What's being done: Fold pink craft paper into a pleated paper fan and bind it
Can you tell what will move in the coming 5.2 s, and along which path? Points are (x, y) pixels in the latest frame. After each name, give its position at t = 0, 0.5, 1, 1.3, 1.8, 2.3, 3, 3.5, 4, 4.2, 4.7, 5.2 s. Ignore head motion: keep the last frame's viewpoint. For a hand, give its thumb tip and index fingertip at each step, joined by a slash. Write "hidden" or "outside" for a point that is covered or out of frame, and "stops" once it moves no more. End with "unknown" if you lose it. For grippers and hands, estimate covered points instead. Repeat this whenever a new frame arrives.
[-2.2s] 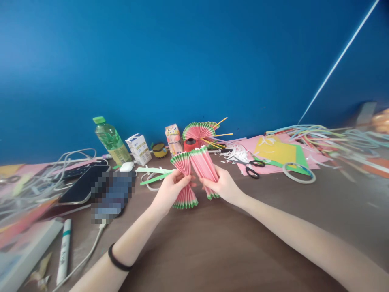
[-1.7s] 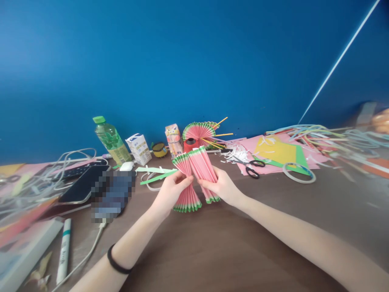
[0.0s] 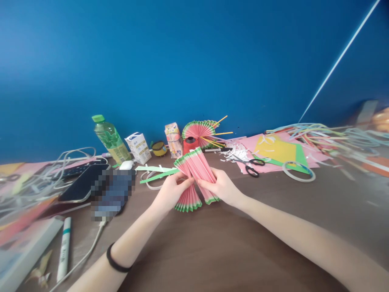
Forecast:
pink pleated paper with green edges: (187, 184) (188, 184) (189, 184) (190, 184) (197, 180) stops
left hand: (195, 179)/(196, 178) (196, 179)/(197, 180) (196, 180)/(198, 178) (197, 180)/(198, 179) (199, 183)/(199, 178) (201, 187)/(201, 178) (202, 187)/(199, 181) (201, 186)/(198, 181) (199, 183)/(195, 180) (202, 184)/(198, 183) (202, 188)/(202, 186) (200, 185)/(201, 181)

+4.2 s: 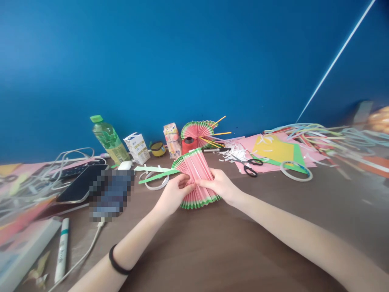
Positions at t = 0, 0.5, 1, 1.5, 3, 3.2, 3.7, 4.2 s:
pink pleated paper with green edges: (196, 179) (198, 180) (197, 179) (196, 179) (195, 185) (195, 183) (193, 181) (200, 189)
left hand: (200, 183)/(196, 182) (199, 187)/(200, 185) (197, 185)/(199, 180) (197, 186)/(198, 180) (197, 189)/(194, 198) (195, 189)/(195, 196) (194, 180)/(201, 179) (205, 187)/(208, 192)
right hand: (196, 182)/(193, 175) (195, 183)/(193, 178) (196, 179)/(192, 173) (199, 177)/(194, 177) (196, 184)/(186, 169) (195, 185)/(185, 170) (196, 175)/(190, 180) (197, 183)/(193, 179)

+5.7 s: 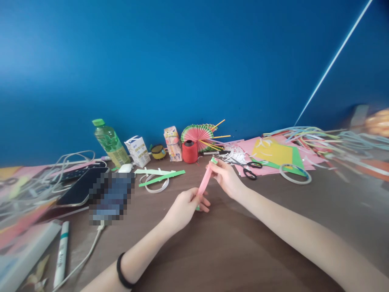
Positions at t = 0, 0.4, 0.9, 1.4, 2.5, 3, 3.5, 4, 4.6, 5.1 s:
pink pleated paper with green edges: (204, 183) (198, 178) (204, 186) (203, 185) (202, 189) (202, 189) (201, 189) (202, 190) (204, 193) (204, 193)
left hand: (204, 194)/(208, 195) (187, 188)/(192, 183) (187, 196)/(193, 181) (185, 198)/(191, 180) (193, 203)/(193, 182) (193, 203)/(192, 182) (192, 203)/(192, 182) (198, 207)/(192, 180) (182, 162)/(187, 148) (184, 154)/(191, 143)
right hand: (209, 164)/(212, 167) (210, 168)/(211, 166) (208, 161)/(206, 162) (199, 153)/(197, 154) (195, 151)/(194, 153) (193, 150)/(194, 152) (193, 145)/(194, 147) (192, 159)/(195, 159) (195, 153)/(197, 155) (201, 137)/(202, 137)

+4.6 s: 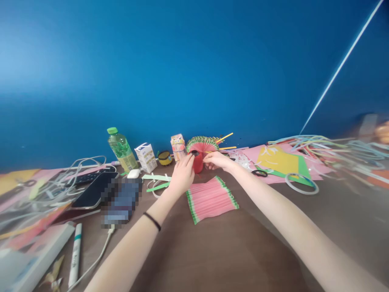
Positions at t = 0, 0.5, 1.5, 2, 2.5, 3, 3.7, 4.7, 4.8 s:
black-handled scissors: (258, 173) (258, 173) (258, 173) (258, 173) (258, 173) (250, 175) (253, 175) (229, 179) (226, 179)
length of red thread: hidden hidden (205, 140) (218, 172) (219, 186) (185, 172) stops
left hand: (190, 170)/(195, 157) (192, 162)/(199, 152) (193, 164)/(199, 150) (207, 171)/(213, 170) (196, 173)/(198, 168) (183, 177)/(184, 174) (185, 179)/(189, 174) (187, 178)/(190, 171) (187, 179)/(191, 171)
right hand: (202, 162)/(205, 163) (208, 146)/(209, 147) (217, 122)/(217, 125) (232, 167)/(234, 170) (259, 203)/(259, 209) (252, 180)/(251, 175) (262, 179)/(252, 171) unknown

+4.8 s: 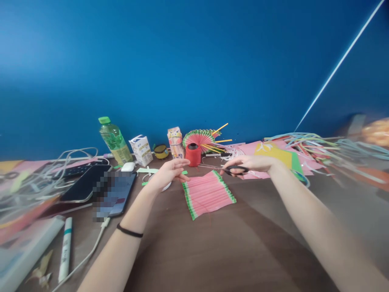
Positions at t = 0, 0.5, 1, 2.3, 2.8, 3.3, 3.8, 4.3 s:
black-handled scissors: (229, 170) (207, 173) (211, 158) (216, 174) stops
length of red thread: (186, 165) (189, 169) (193, 172) (171, 202) (173, 204) stops
left hand: (186, 171)/(190, 163) (187, 172)/(192, 164) (193, 173)/(195, 174) (187, 171)/(191, 162) (194, 171)/(198, 167) (198, 169)/(199, 175) (195, 172)/(193, 181) (195, 173)/(192, 181)
right hand: (229, 172)/(222, 175) (210, 175)/(202, 179) (220, 161)/(206, 166) (215, 175)/(212, 182) (216, 173)/(207, 181) (218, 169)/(207, 177) (215, 171)/(207, 178) (215, 171)/(209, 178)

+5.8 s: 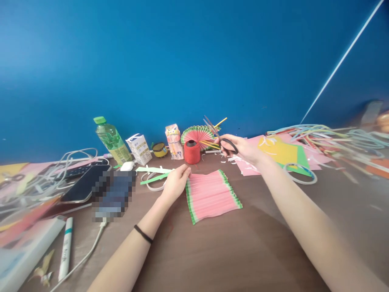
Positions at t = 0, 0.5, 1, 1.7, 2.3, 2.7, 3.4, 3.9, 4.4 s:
pink pleated paper with green edges: (211, 195) (211, 195) (211, 195) (211, 195) (211, 195) (211, 195) (211, 195) (214, 194) (213, 185)
black-handled scissors: (221, 140) (260, 170) stops
length of red thread: (170, 207) (170, 202) (176, 188) (186, 162) (206, 148) (191, 178) (232, 149) (254, 153) (245, 157)
left hand: (189, 170)/(188, 179) (182, 164)/(185, 161) unknown
right hand: (221, 144)/(216, 145) (251, 161)/(243, 156) (228, 159)/(223, 159) (196, 179)/(186, 161) (231, 152)/(224, 145) (197, 185)/(191, 179) (233, 144)/(233, 145) (264, 142)/(258, 144) (255, 149)/(252, 150)

